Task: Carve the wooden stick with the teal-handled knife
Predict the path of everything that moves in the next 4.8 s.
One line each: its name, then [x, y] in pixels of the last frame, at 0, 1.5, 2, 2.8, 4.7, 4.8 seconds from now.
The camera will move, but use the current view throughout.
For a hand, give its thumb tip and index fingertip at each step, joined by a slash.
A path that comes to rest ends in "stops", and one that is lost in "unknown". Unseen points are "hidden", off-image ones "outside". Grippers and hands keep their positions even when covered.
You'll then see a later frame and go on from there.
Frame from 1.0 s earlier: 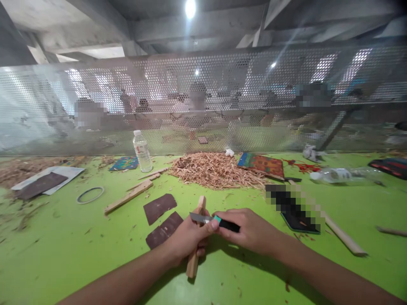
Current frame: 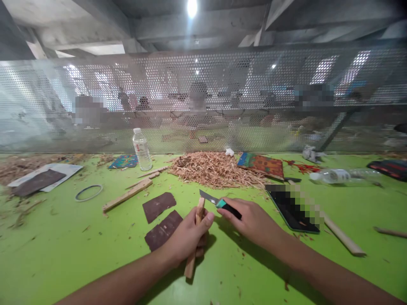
teal and black handled knife: [221, 204] [220, 207] [224, 205] [223, 207] [219, 214] [222, 208]
left hand: [214, 212]/[208, 220] [214, 210]/[210, 215] [216, 216]/[208, 219] [215, 223]/[210, 208] unknown
right hand: [220, 209]/[219, 208] [217, 212]/[220, 215] [221, 211]/[227, 214] [226, 215]/[221, 211] [220, 222]/[219, 207] [223, 217]/[222, 203]

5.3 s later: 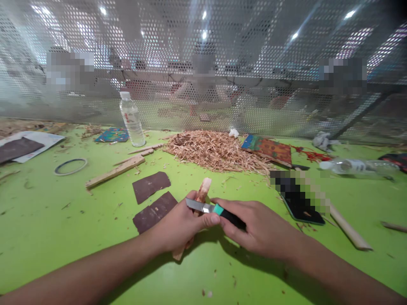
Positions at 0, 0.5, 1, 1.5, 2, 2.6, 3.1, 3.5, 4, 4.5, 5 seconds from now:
short wooden stick with orange stains: [193, 219] [190, 216] [192, 217] [191, 216] [191, 218] [190, 221] [192, 208] [182, 198] [195, 194] [199, 195] [214, 187]
teal and black handled knife: [218, 210] [217, 203] [222, 202] [219, 207] [231, 183] [230, 187] [229, 187] [227, 188] [234, 190] [219, 214] [245, 171]
left hand: [224, 216]/[208, 208] [218, 204]/[209, 199] [218, 206]/[206, 205] [217, 208]/[205, 206] [214, 198]/[206, 204] [213, 204]/[216, 206] [199, 186]/[207, 186] [203, 186]/[191, 176] [188, 174]/[190, 170] [192, 177]/[196, 176] [200, 200]/[213, 188]
right hand: [219, 221]/[209, 204] [217, 213]/[213, 195] [222, 210]/[216, 200] [217, 215]/[213, 201] [229, 188]/[231, 189] [228, 192]/[230, 196] [227, 192]/[228, 196] [225, 193]/[226, 197] [217, 205]/[233, 202] [216, 224]/[222, 218] [239, 178]/[236, 171]

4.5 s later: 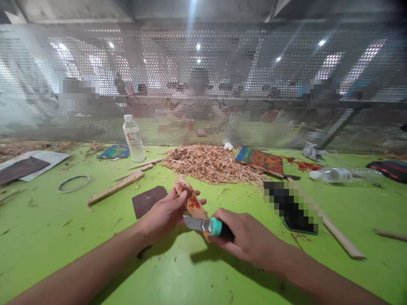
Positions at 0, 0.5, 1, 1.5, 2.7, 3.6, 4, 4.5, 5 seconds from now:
short wooden stick with orange stains: [195, 208] [209, 200] [210, 222] [198, 210] [192, 212] [192, 212] [193, 212] [190, 210] [190, 210]
teal and black handled knife: [215, 226] [237, 184] [232, 197] [234, 194] [212, 223] [209, 227] [209, 227] [209, 217] [211, 214]
left hand: [189, 191]/[192, 190] [195, 211]/[209, 200] [211, 258]/[216, 232] [216, 239]/[203, 226] [215, 229]/[195, 226] [216, 238]/[200, 223] [217, 238]/[202, 225] [211, 216]/[197, 228] [215, 227]/[201, 224]
right hand: [212, 236]/[218, 230] [233, 190]/[230, 183] [232, 203]/[222, 192] [226, 203]/[232, 200] [212, 233]/[210, 230] [211, 239]/[206, 226] [211, 238]/[205, 226] [210, 225]/[206, 209] [212, 224]/[209, 211]

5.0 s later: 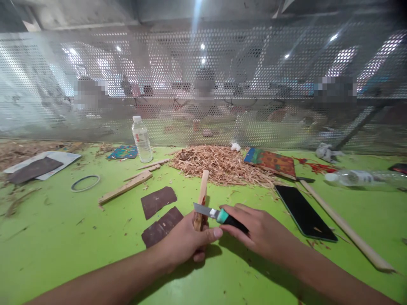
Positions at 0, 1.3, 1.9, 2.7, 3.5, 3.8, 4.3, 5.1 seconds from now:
teal and black handled knife: [222, 217] [223, 225] [222, 230] [228, 207] [224, 230] [223, 226] [231, 205] [225, 230]
left hand: [228, 231]/[212, 227] [231, 236]/[213, 228] [230, 241]/[206, 226] [227, 228]/[213, 222] [230, 240]/[208, 227] [226, 233]/[211, 227] [222, 222]/[214, 223] [230, 241]/[211, 231]
right hand: [223, 227]/[219, 214] [223, 235]/[220, 228] [222, 242]/[219, 233] [227, 215]/[225, 206] [223, 241]/[226, 238] [222, 235]/[221, 231] [230, 214]/[228, 201] [224, 240]/[222, 234]

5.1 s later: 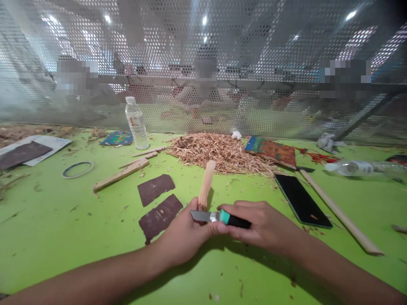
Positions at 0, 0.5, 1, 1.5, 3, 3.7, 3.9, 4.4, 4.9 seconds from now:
teal and black handled knife: [224, 218] [221, 213] [224, 217] [222, 215] [262, 163] [223, 215] [222, 213] [240, 177] [223, 211]
left hand: [229, 229]/[209, 219] [224, 219]/[212, 217] [230, 227]/[212, 221] [225, 217]/[218, 218] [222, 212]/[211, 224] [229, 224]/[214, 220] unknown
right hand: [222, 228]/[220, 222] [221, 223]/[218, 212] [218, 226]/[225, 229] [223, 223]/[218, 209] [252, 173]/[250, 171] [221, 225]/[224, 224] [221, 222]/[220, 218] [238, 186]/[237, 183] [222, 219]/[224, 216]

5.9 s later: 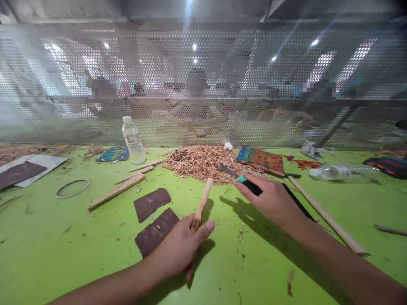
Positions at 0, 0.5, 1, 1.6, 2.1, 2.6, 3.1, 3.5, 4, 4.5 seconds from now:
teal and black handled knife: [241, 180] [219, 219] [230, 193] [255, 179] [246, 178] [219, 224] [225, 203] [223, 210] [223, 230] [225, 231]
left hand: [216, 222]/[207, 232] [216, 233]/[212, 236] unknown
right hand: [239, 183]/[241, 185] [217, 229]/[222, 226] [232, 198]/[231, 196] [249, 180]/[255, 187] [241, 182]/[246, 189] [216, 235]/[224, 231] [224, 206]/[230, 209] [221, 216]/[229, 218] [235, 196]/[240, 202] [291, 190]/[305, 196]

